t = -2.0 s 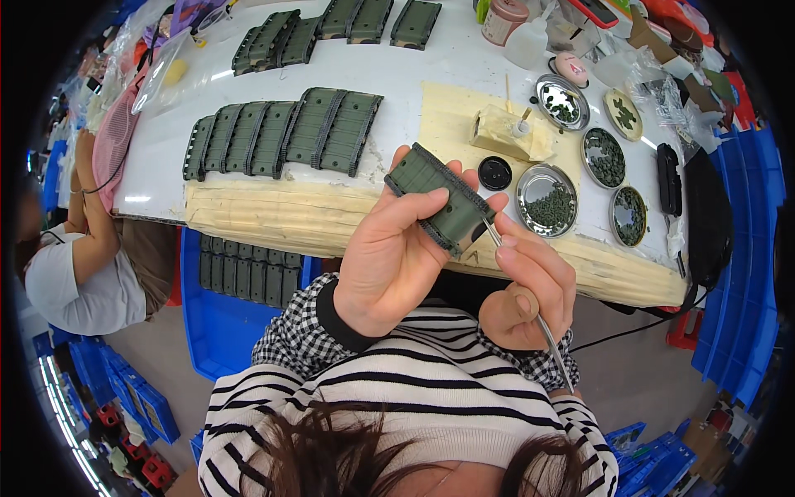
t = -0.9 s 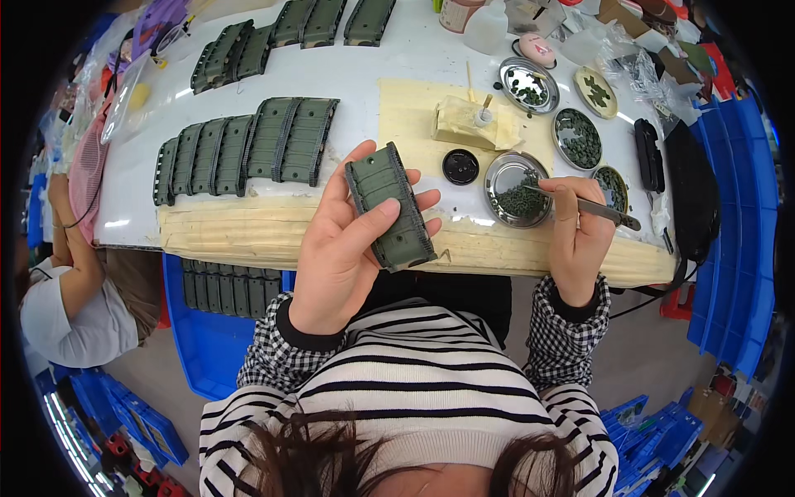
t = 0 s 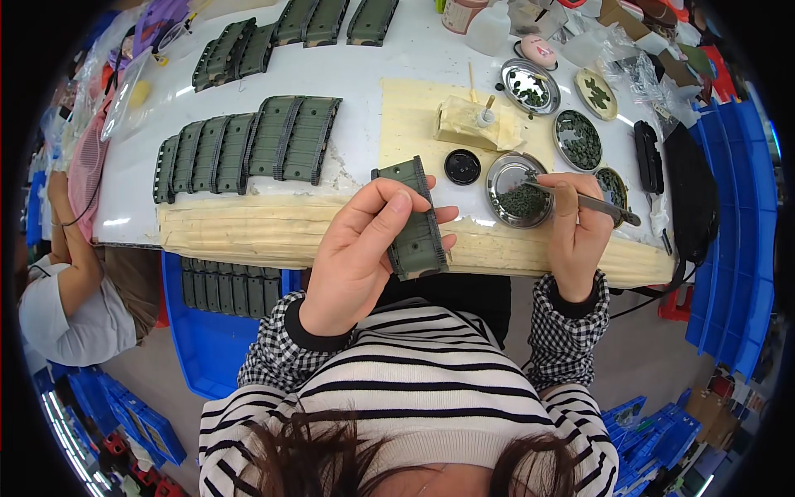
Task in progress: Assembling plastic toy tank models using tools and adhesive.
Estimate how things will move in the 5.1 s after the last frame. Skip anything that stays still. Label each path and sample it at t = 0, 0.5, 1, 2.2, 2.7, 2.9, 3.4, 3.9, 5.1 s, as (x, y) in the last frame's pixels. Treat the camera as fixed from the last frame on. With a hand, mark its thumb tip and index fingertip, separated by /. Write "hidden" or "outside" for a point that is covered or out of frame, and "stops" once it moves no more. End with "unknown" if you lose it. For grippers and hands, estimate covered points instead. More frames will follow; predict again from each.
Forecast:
green camouflage tank hull: (411, 219) (446, 243) (446, 240) (369, 201) (379, 189) (377, 189) (376, 189) (370, 189) (370, 189)
metal tweezers: (584, 200) (514, 300) (551, 235) (532, 175) (528, 263) (523, 264) (518, 259) (523, 245) (524, 230)
left hand: (396, 193)/(420, 208) (426, 199)/(446, 228) (428, 200)/(449, 230) (315, 175)/(343, 133) (328, 168)/(352, 133) (334, 172)/(345, 134) (336, 174)/(339, 135) (340, 174)/(333, 132) (350, 177)/(334, 133)
right hand: (558, 183)/(547, 182) (463, 286)/(471, 236) (540, 225)/(486, 219) (488, 165)/(485, 165) (497, 248)/(460, 234) (486, 251)/(455, 234) (477, 247)/(451, 230) (483, 233)/(457, 225) (471, 222)/(453, 220)

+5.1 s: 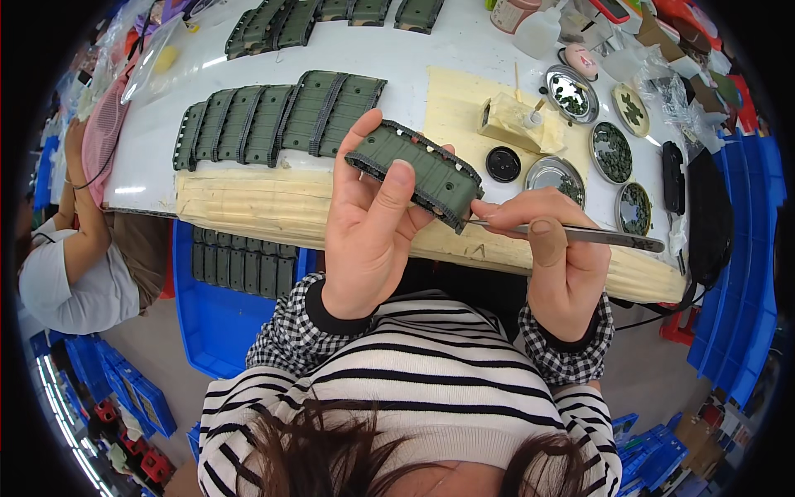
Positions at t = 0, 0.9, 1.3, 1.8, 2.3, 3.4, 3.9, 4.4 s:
green camouflage tank hull: (416, 174) (470, 168) (478, 170) (474, 169) hidden (462, 164) (485, 202) (480, 302)
metal tweezers: (568, 234) (548, 313) (553, 318) (542, 316) (535, 317) (578, 296) (562, 282) (619, 273)
left hand: (400, 160)/(382, 113) (418, 137)/(453, 108) (429, 138)/(464, 110) (425, 138)/(458, 109) unknown
right hand: (519, 220)/(499, 216) (486, 317)/(501, 250) (486, 312)/(508, 254) (479, 306)/(502, 253) (477, 304)/(496, 249) (559, 283)/(559, 231) (475, 254)/(557, 243) (612, 260)/(585, 229)

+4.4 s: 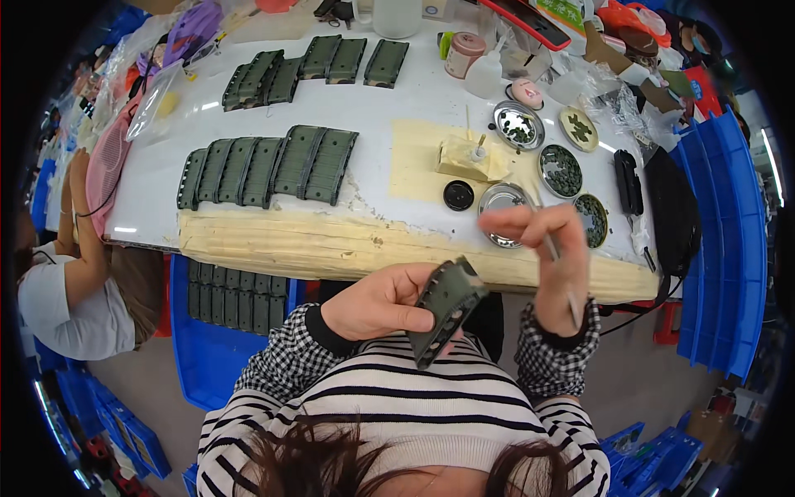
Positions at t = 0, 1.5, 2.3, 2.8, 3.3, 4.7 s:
green camouflage tank hull: (446, 311) (421, 231) (423, 230) (417, 231) (410, 224) (427, 244)
metal tweezers: (559, 265) hidden (495, 293) (496, 283) (497, 274) (479, 289)
left hand: (428, 326)/(463, 285) (426, 239)/(427, 187) (427, 234)/(433, 244) (418, 223)/(428, 243) (423, 234)/(430, 235) (431, 256)/(424, 196)
right hand: (548, 252)/(526, 234) (576, 163)/(573, 152) (458, 243)/(449, 219) (571, 165)/(573, 152) (441, 246)/(445, 226) (465, 243)/(461, 215)

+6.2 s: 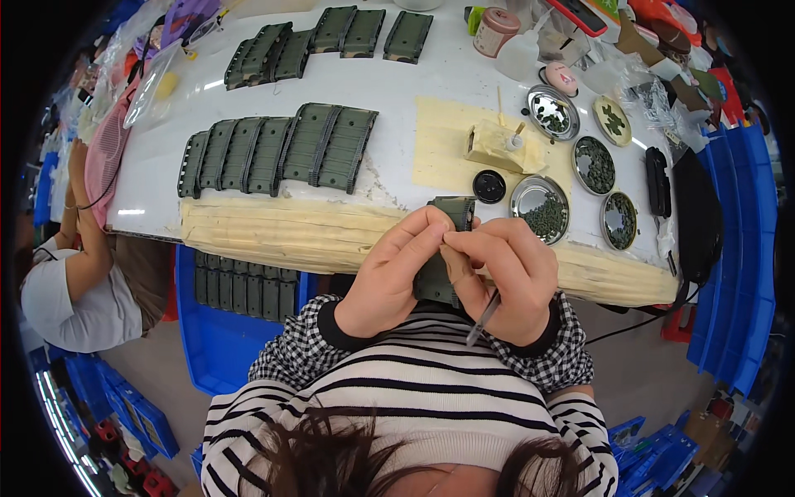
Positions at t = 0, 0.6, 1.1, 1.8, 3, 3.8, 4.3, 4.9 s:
green camouflage tank hull: (443, 248) (450, 246) (451, 250) (456, 237) (444, 257) (441, 224) (436, 242) (447, 231)
metal tweezers: (488, 311) (530, 303) (513, 290) hidden (584, 225) (573, 233) (566, 238) hidden
thin glue applicator needle: (519, 129) (519, 129) (519, 129) (519, 129) (504, 189) (541, 151) (494, 201) (535, 135)
left hand: (433, 221)/(448, 238) (457, 244)/(446, 176) (454, 260)/(461, 184) (454, 249)/(458, 180) (426, 209)/(476, 198) (446, 239)/(450, 182) (451, 252)/(466, 199) (426, 218)/(457, 187)
right hand: (453, 251)/(458, 231) (490, 243)/(496, 225) (484, 233)/(485, 211) (503, 229)/(502, 194) (532, 179)/(517, 173) (546, 156)/(552, 143) (512, 190)/(505, 183) (546, 138)/(547, 128)

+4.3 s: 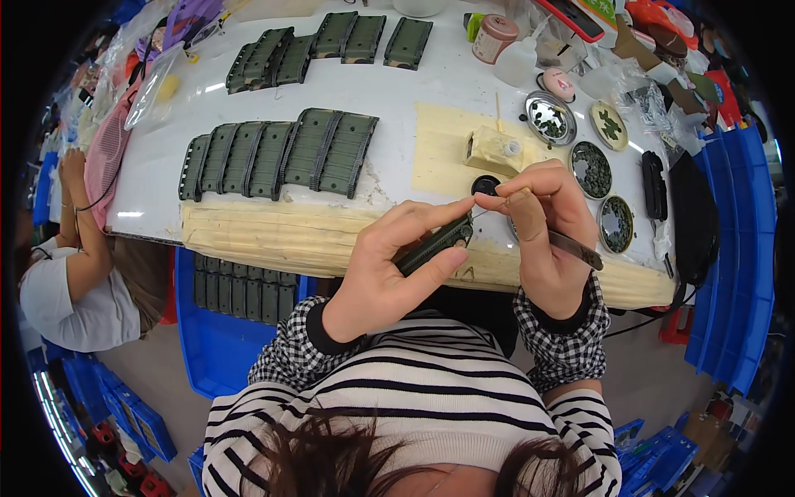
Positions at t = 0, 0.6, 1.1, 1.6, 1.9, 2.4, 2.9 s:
green camouflage tank hull: (436, 246) (447, 235) (441, 235) (412, 171) (388, 157) (330, 155) (330, 155)
metal tweezers: (563, 242) hidden hidden hidden hidden hidden (619, 270)
thin glue applicator needle: (493, 206) (532, 141) hidden hidden hidden hidden hidden
green camouflage tank hull: (348, 155) (348, 155) (348, 155) (348, 155) (331, 148) (297, 151) (274, 153)
green camouflage tank hull: (311, 149) (311, 149) (311, 149) (311, 149) (297, 150) (268, 149) (247, 149)
green camouflage tank hull: (268, 56) (268, 56) (268, 56) (268, 56) (268, 56) (268, 56) (249, 20)
left hand: (450, 256)/(466, 204) (426, 222)/(456, 192) (416, 216)/(450, 185) (426, 189)/(402, 137) (407, 173)/(382, 139) (299, 87)/(273, 78) (265, 26)/(230, 11)
right hand: (510, 195)/(503, 189) (543, 144)/(545, 134) (533, 159)/(539, 128) (539, 206)/(541, 189) (538, 216)/(538, 201) (547, 221)/(543, 209) (680, 281)/(597, 233)

